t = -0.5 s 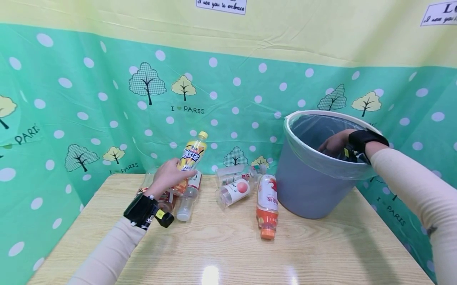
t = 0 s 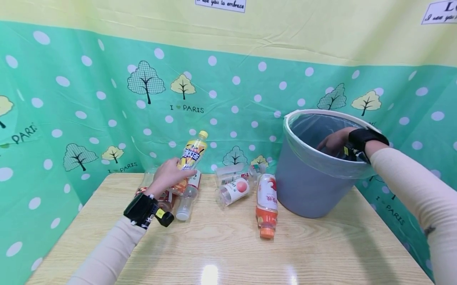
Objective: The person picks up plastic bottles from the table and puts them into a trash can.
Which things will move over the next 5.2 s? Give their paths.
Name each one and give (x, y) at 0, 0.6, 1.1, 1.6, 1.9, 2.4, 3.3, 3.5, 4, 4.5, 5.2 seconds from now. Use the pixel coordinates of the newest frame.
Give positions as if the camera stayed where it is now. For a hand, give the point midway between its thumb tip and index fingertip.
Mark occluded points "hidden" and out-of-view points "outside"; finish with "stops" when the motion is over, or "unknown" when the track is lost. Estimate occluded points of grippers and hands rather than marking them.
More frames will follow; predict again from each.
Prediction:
yellow and orange bottle with yellow cap: (190, 159) (192, 150) (212, 120) (240, 114) (246, 120) (249, 134) (266, 114) (278, 97) (293, 56) (326, 48) (333, 78)
left hand: (185, 170) (187, 161) (197, 131) (223, 118) (230, 121) (240, 128) (213, 124) (204, 136) (195, 165) (193, 174) (192, 178)
right hand: (319, 155) (319, 127) (309, 76) (270, 86) (249, 115) (243, 130) (257, 110) (269, 94) (294, 56) (320, 51) (324, 72)

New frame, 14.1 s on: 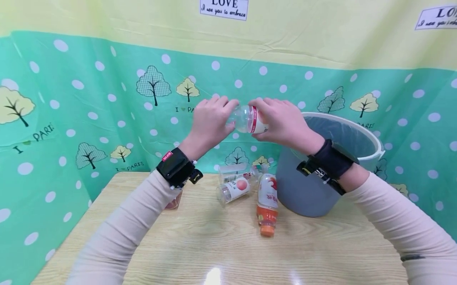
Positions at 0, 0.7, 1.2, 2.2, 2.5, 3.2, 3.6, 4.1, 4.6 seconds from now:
clear bottle with white C100 label: (250, 120) (270, 104) (294, 87) (328, 99) (326, 105) (317, 125) (315, 131) (313, 135) (313, 139)
green and dark red tea bottle: (174, 198) (174, 198) (174, 198) (175, 184) (178, 182) stops
left hand: (232, 110) (195, 117) (173, 157) (174, 184) (175, 184) stops
right hand: (250, 121) (273, 105) (296, 91) (316, 96) (315, 103) (308, 125) (305, 133) (308, 141) (311, 145)

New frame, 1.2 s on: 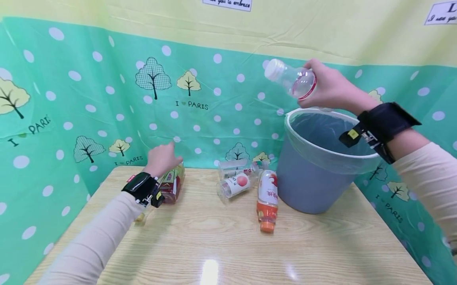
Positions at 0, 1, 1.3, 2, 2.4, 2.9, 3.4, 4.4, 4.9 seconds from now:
clear bottle with white C100 label: (299, 82) (333, 95) (330, 102) (321, 122) (318, 128) (315, 132) (315, 136) hidden hidden
green and dark red tea bottle: (171, 184) (176, 181) (179, 179) stops
left hand: (174, 153) (174, 180) (175, 179) stops
right hand: (301, 87) (321, 92) (319, 100) (311, 122) (308, 130) (311, 138) (313, 143) (317, 150) (317, 150)

